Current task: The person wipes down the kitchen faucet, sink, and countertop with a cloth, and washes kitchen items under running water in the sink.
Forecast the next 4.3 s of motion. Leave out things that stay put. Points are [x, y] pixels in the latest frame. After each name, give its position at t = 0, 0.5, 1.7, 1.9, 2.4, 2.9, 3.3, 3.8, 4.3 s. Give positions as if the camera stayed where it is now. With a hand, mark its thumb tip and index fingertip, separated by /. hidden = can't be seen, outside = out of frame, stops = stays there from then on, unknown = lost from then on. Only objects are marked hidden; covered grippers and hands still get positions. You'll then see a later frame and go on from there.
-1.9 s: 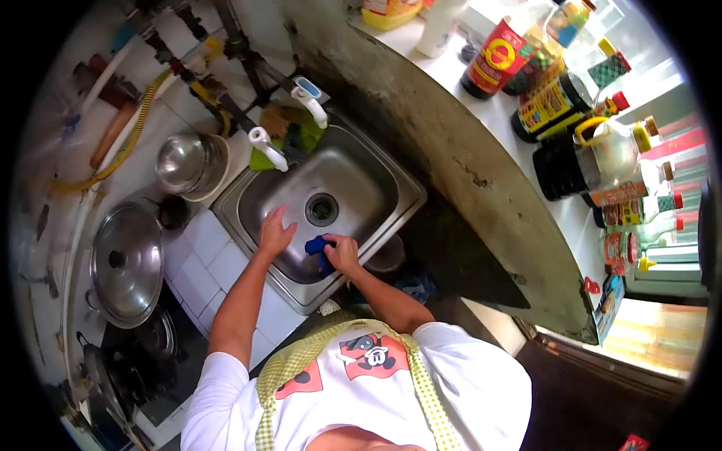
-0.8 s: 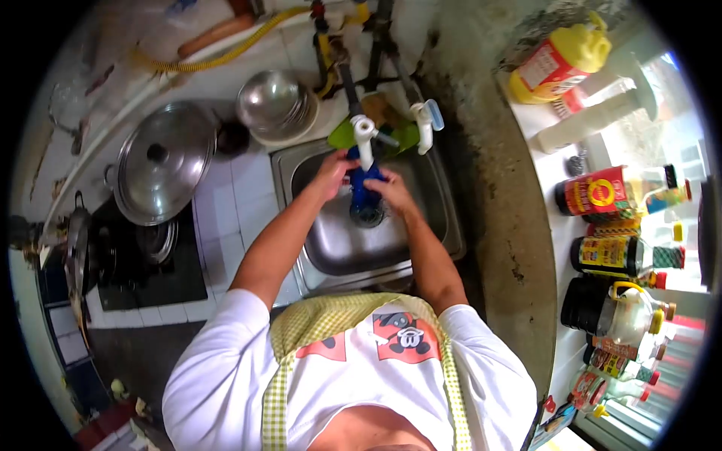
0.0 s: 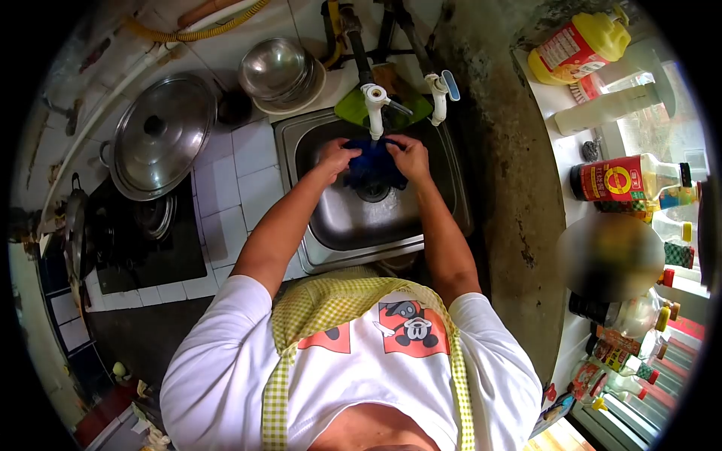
blue cloth: [373, 165] [351, 187] [370, 169] [376, 179] [367, 165] [357, 149] [380, 154] [371, 137] hidden
white faucet's metal lever handle: [399, 108] [399, 108] [399, 108] [399, 108] [399, 108] [388, 118] stops
left hand: [361, 151]/[356, 144] [350, 160]/[356, 163] [358, 158]/[366, 160] [380, 162]/[375, 160] [373, 189]/[367, 154] [352, 184]/[342, 166] [330, 169]/[324, 150] [334, 169]/[342, 152] [379, 169]/[377, 154]
right hand: [392, 144]/[392, 140] [339, 194]/[343, 189] [382, 159]/[383, 154] [380, 155]/[376, 150] [374, 146]/[372, 143] [377, 140]/[379, 131] [365, 161]/[367, 141] [371, 118]/[363, 107] [336, 122]/[337, 117]

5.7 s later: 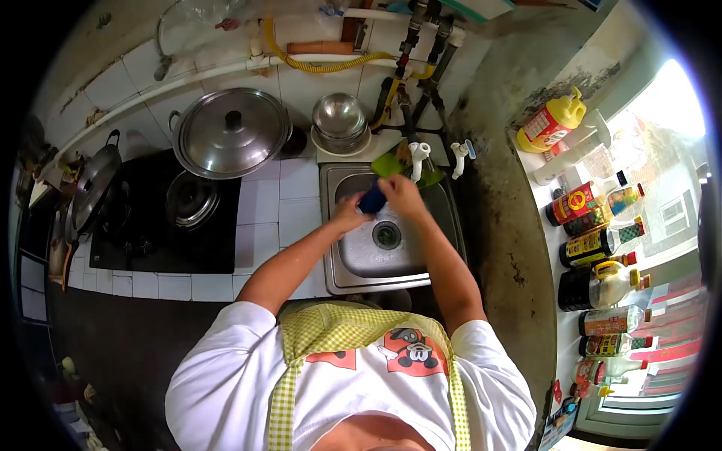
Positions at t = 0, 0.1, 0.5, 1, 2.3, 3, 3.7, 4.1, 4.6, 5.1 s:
blue cloth: [372, 200] [365, 186] [386, 140] [395, 141] stops
round metal sink strainer: [387, 235] [387, 235] [387, 235] [387, 235] [380, 225] [378, 220] [405, 195] [424, 213] [433, 236] [462, 252]
left hand: [372, 214]/[366, 192] [365, 203]/[359, 184] [363, 165]/[349, 155] [364, 190]/[356, 181] [349, 255]/[347, 255] [326, 268]/[326, 266] [339, 271]/[338, 263] [347, 256]/[344, 238] [350, 261]/[350, 243] [349, 261]/[349, 243]
right hand: [378, 184]/[386, 184] [384, 168]/[392, 166] [417, 96]/[422, 100] [416, 129]/[418, 123] [380, 232]/[384, 227] [383, 236]/[384, 233] [411, 220]/[407, 213] [428, 236]/[427, 231] [435, 255]/[433, 252] [461, 269]/[460, 266]

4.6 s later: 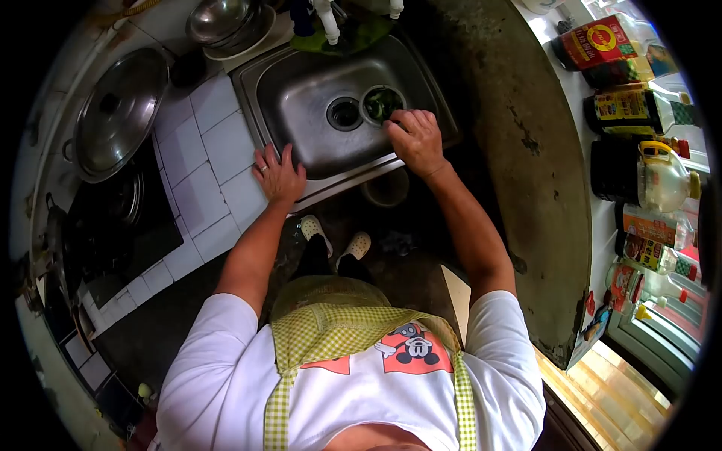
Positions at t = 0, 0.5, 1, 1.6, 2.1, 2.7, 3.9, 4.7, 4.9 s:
round metal sink strainer: [381, 105] [436, 117] [413, 184] hidden hidden [396, 156] [343, 45] [337, 119] [330, 127]
left hand: [298, 167]/[289, 145] [297, 167]/[289, 146] [298, 165]/[297, 146] [298, 166]/[297, 147] [296, 169]/[294, 151] [299, 168]/[290, 153] [334, 38]/[345, 37] [335, 121]/[335, 112] [332, 138]/[333, 129]
right hand: [395, 130]/[391, 127] [443, 140]/[439, 136] [424, 188]/[424, 185] [412, 173]/[404, 172] [399, 187]/[397, 189] [399, 180]/[399, 171] [358, 8]/[346, 14] [364, 9]/[359, 3] [340, 28]/[334, 17]

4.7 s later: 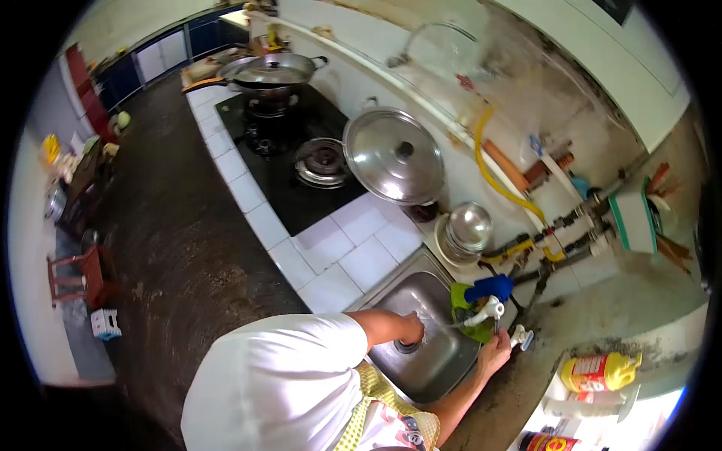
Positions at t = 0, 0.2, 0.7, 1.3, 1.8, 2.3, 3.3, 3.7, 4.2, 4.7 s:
round metal sink strainer: [408, 341] [405, 341] [391, 344] hidden hidden hidden hidden hidden hidden hidden
left hand: [407, 340]/[412, 336] [398, 346]/[403, 343] [385, 355]/[392, 345] [163, 318]/[163, 318] [147, 294]/[148, 292] [131, 223]/[132, 227] [141, 133]/[141, 135] [146, 110]/[145, 113] [187, 68]/[188, 67] [215, 60]/[222, 57]
right hand: [495, 337]/[499, 331] [480, 332]/[486, 324] [438, 349]/[439, 345] [340, 248]/[350, 250] [254, 82]/[259, 81] [270, 63]/[280, 64] [236, 74]/[240, 75] [224, 60]/[227, 62] [208, 71]/[210, 74] [200, 74]/[202, 76]

